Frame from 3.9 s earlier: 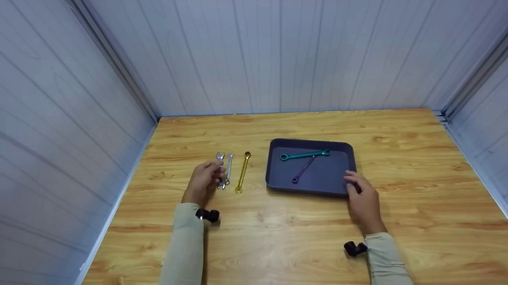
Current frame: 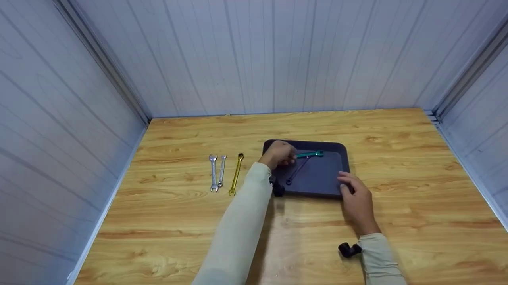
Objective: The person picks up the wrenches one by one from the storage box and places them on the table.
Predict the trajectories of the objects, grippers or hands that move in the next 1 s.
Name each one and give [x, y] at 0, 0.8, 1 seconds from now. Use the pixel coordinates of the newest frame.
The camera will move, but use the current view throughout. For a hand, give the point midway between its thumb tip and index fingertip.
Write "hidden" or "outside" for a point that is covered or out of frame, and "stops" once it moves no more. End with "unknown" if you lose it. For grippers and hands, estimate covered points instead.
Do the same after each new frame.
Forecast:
left hand: [293, 151] [298, 162] [298, 164]

